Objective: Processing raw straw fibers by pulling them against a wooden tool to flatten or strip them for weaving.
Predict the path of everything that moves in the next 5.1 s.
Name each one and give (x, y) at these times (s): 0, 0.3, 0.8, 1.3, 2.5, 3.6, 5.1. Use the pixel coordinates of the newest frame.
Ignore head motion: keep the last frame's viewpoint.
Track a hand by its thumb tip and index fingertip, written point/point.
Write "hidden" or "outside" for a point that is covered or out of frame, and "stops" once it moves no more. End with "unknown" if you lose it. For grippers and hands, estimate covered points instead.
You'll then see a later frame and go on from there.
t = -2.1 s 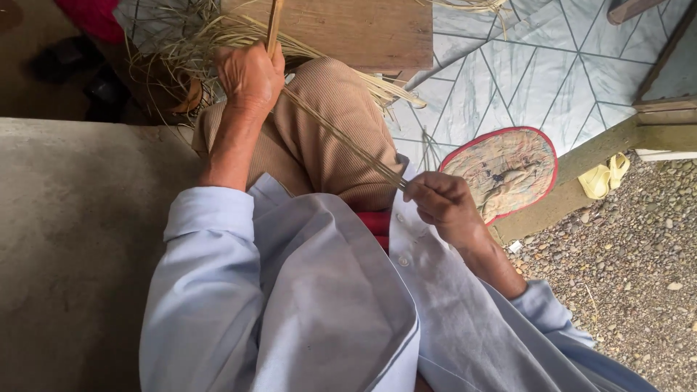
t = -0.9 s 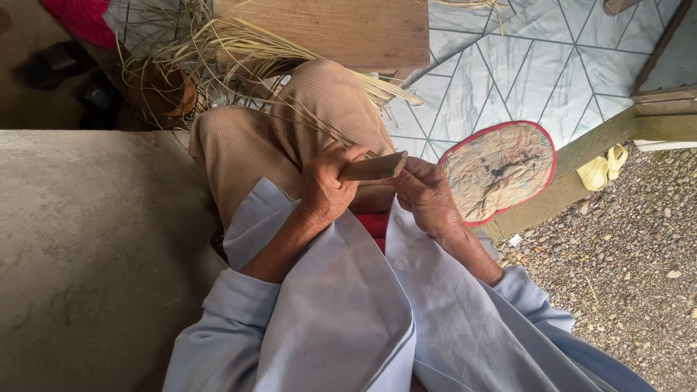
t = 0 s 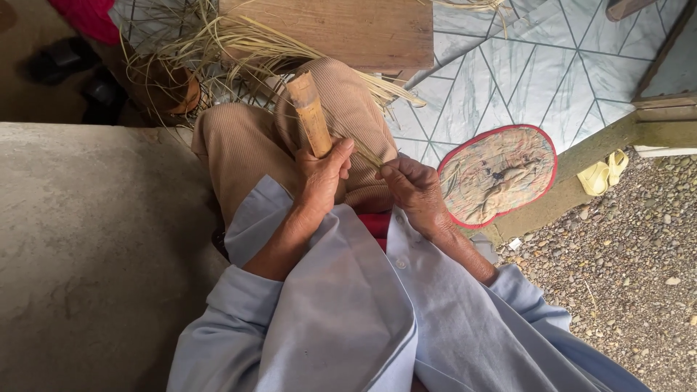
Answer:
flat bamboo scraping tool: (316, 128) (325, 129) (323, 127) (309, 118) (335, 118) (269, 26) (291, 32)
small bunch of straw strands: (353, 142) (351, 144) (350, 136) (341, 126) (379, 143) (367, 137) (366, 129)
left hand: (354, 140)/(352, 148) (364, 148)/(356, 144) (366, 148)/(367, 141) (354, 135)/(358, 129) (373, 122)/(362, 107) (288, 21)/(295, 52) (307, 46)/(300, 69)
right hand: (383, 169)/(377, 178) (378, 172)/(373, 182) (378, 165)/(373, 176) (367, 167)/(359, 173) (404, 160)/(400, 166) (434, 206)/(428, 217) (439, 186)/(433, 193)

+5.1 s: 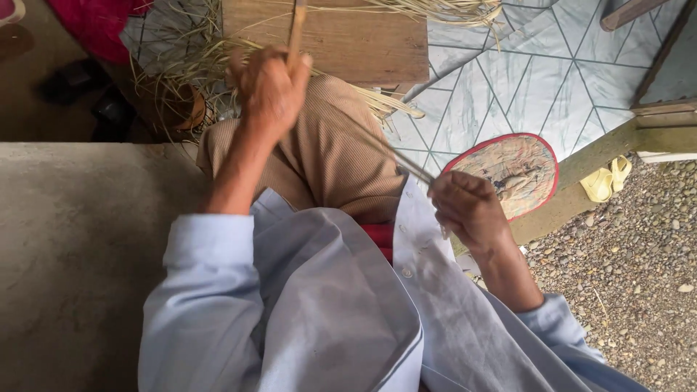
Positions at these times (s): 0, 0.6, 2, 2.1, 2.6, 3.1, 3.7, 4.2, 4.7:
flat bamboo scraping tool: (294, 44) (344, 83) (331, 52) (312, 48) (380, 93) (357, 70) (412, 124) (355, 68) (265, 47)
small bunch of straw strands: (366, 135) (383, 144) (373, 150) (374, 150) (377, 153) (367, 143) (327, 129) (361, 146) (341, 141)
left hand: (310, 57)/(302, 79) (355, 80)/(357, 100) (334, 82)/(324, 95) (317, 73)/(307, 87) (377, 123)/(360, 137) (351, 104)/(334, 123) (410, 144)/(389, 156) (348, 91)/(336, 110) (276, 51)/(268, 68)
right hand: (438, 189)/(433, 196) (414, 175)/(408, 184) (452, 209)/(444, 218) (464, 214)/(457, 220) (393, 155)/(391, 138) (391, 166)/(387, 171) (384, 167)/(386, 177) (389, 177)/(388, 185) (413, 191)/(412, 200)

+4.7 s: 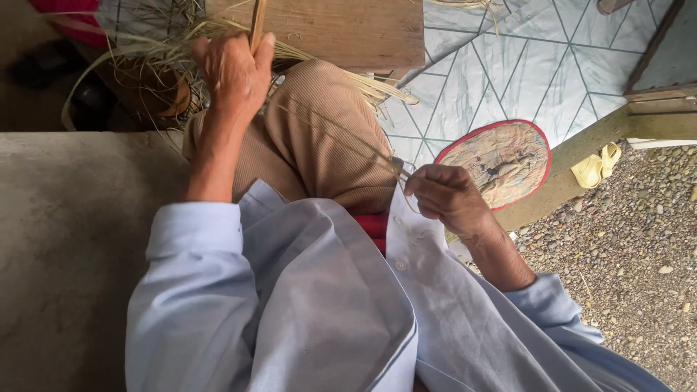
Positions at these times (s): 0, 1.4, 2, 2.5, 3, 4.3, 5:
flat bamboo scraping tool: (257, 28) (369, 59) (349, 57) (296, 54) (375, 108) (342, 45) (369, 80)
small bunch of straw strands: (338, 131) (371, 154) (367, 147) (351, 133) (392, 147) (370, 148) (374, 143)
left hand: (269, 34)/(261, 52) (361, 88)/(357, 113) (349, 87)/(334, 99) (321, 75)/(309, 93) (381, 106)/(386, 99) (345, 84)/(330, 94) (368, 106)/(352, 124)
right hand: (412, 183)/(411, 193) (397, 181)/(399, 186) (414, 189)/(411, 202) (420, 169)/(414, 176) (406, 162)/(402, 171) (427, 196)/(423, 212) (354, 145)/(358, 138)

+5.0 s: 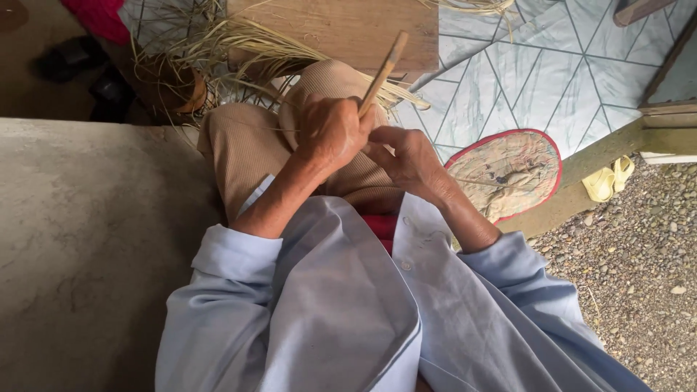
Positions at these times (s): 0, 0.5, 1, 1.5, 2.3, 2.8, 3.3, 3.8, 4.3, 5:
flat bamboo scraping tool: (378, 83) (396, 88) (291, 31) (405, 174) (274, 10) (336, 130) (337, 133) (330, 128) (342, 133) (345, 136)
small bunch of straw strands: (381, 145) (301, 111) (350, 133) (346, 120) (365, 133) (360, 133) (356, 138) (364, 158) (377, 166) (368, 144)
left hand: (377, 109)/(360, 126) (390, 117)/(371, 128) (300, 43)/(290, 66) (423, 164)/(424, 159) (280, 15)/(279, 19) (374, 143)/(366, 158) (367, 148)/(361, 150) (359, 146)/(362, 141) (381, 145)/(373, 157) (391, 150)/(373, 175)
right hand: (362, 146)/(366, 139) (374, 151)/(373, 167) (429, 196)/(426, 210) (424, 159)/(427, 168) (411, 183)/(403, 193) (378, 169)/(377, 177) (381, 160)/(376, 159) (386, 154)/(374, 160) (383, 158)/(380, 185) (388, 165)/(380, 178)

